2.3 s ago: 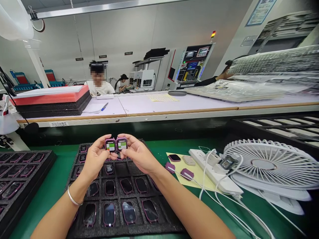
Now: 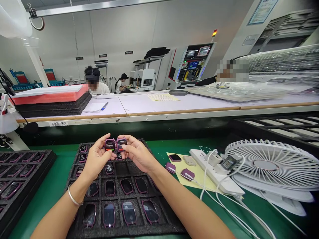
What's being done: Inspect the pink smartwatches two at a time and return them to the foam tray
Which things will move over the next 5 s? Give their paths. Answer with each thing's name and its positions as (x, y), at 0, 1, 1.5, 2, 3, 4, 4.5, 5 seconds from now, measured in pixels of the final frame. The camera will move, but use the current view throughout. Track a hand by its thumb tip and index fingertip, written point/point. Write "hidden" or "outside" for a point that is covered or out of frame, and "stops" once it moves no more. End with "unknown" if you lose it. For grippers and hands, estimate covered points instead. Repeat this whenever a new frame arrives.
pink smartwatch: (110, 144) (112, 193) (105, 144) (109, 143) stops
pink smartwatch: (122, 144) (141, 198) (126, 145) (126, 142) (122, 143) stops
left hand: (114, 150)/(110, 134) (114, 223)/(128, 176) (114, 150)/(108, 136) (113, 146)/(109, 135) (111, 145)/(109, 134) (115, 149)/(111, 136) stops
right hand: (121, 146)/(119, 138) (137, 215)/(124, 183) (129, 157)/(123, 138) (127, 136)/(122, 135) (124, 137)/(120, 137) (124, 149)/(120, 136) stops

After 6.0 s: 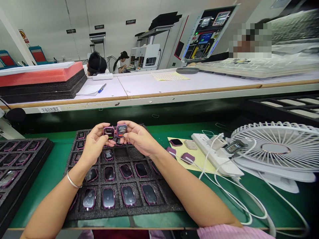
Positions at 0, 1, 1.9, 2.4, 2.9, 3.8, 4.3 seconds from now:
pink smartwatch: (109, 132) (109, 133) (110, 132) (106, 137) (98, 147) (107, 130) (106, 129)
pink smartwatch: (122, 130) (121, 131) (122, 131) (158, 206) (136, 155) (123, 127) (123, 128)
right hand: (123, 136)/(118, 124) (121, 135)/(117, 125) (121, 136)/(118, 125) (164, 238)/(140, 188) unknown

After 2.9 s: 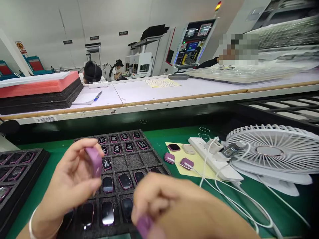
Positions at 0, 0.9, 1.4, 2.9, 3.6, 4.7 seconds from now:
pink smartwatch: (94, 161) (104, 140) (103, 139) (103, 139) (104, 142) (106, 142)
pink smartwatch: (132, 168) (120, 136) (120, 137) stops
left hand: (101, 181)/(95, 146) (109, 147)/(103, 131) (106, 144)/(101, 130) (107, 145)/(103, 130) (109, 146)/(104, 133) (105, 145)/(106, 132)

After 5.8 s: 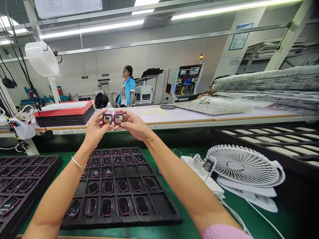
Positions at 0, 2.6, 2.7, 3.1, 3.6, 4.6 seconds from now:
pink smartwatch: (107, 119) hidden (94, 150) (116, 158) (125, 163) (119, 167)
pink smartwatch: (119, 119) hidden hidden (128, 159) (135, 164) (133, 171)

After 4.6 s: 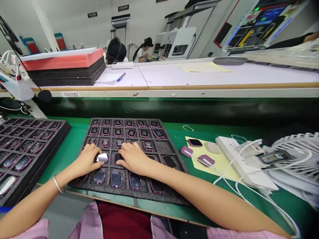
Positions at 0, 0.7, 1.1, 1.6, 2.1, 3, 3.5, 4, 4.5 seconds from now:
pink smartwatch: (102, 158) (116, 124) (117, 131) (116, 133) stops
pink smartwatch: (119, 159) (128, 129) (128, 134) stops
left hand: (103, 161)/(102, 156) (124, 127)/(120, 125) (122, 134)/(121, 126) stops
right hand: (117, 162)/(120, 156) (131, 129)/(126, 123) (130, 137)/(126, 129) (130, 138)/(125, 130) (131, 139)/(125, 130) stops

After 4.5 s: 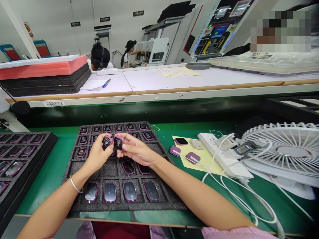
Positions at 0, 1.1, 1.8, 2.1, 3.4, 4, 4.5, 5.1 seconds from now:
left hand: (112, 145)/(111, 136) (109, 137)/(110, 132) (111, 143)/(110, 135) (111, 144)/(110, 135) (110, 140)/(111, 136) (111, 141)/(111, 136) (111, 145)/(112, 136) (115, 144)/(111, 133)
right hand: (122, 147)/(116, 137) (123, 137)/(118, 132) (121, 142)/(118, 134) (121, 141)/(118, 134) (121, 140)/(119, 136) (122, 144)/(119, 136) (121, 142)/(120, 136) (122, 146)/(120, 134)

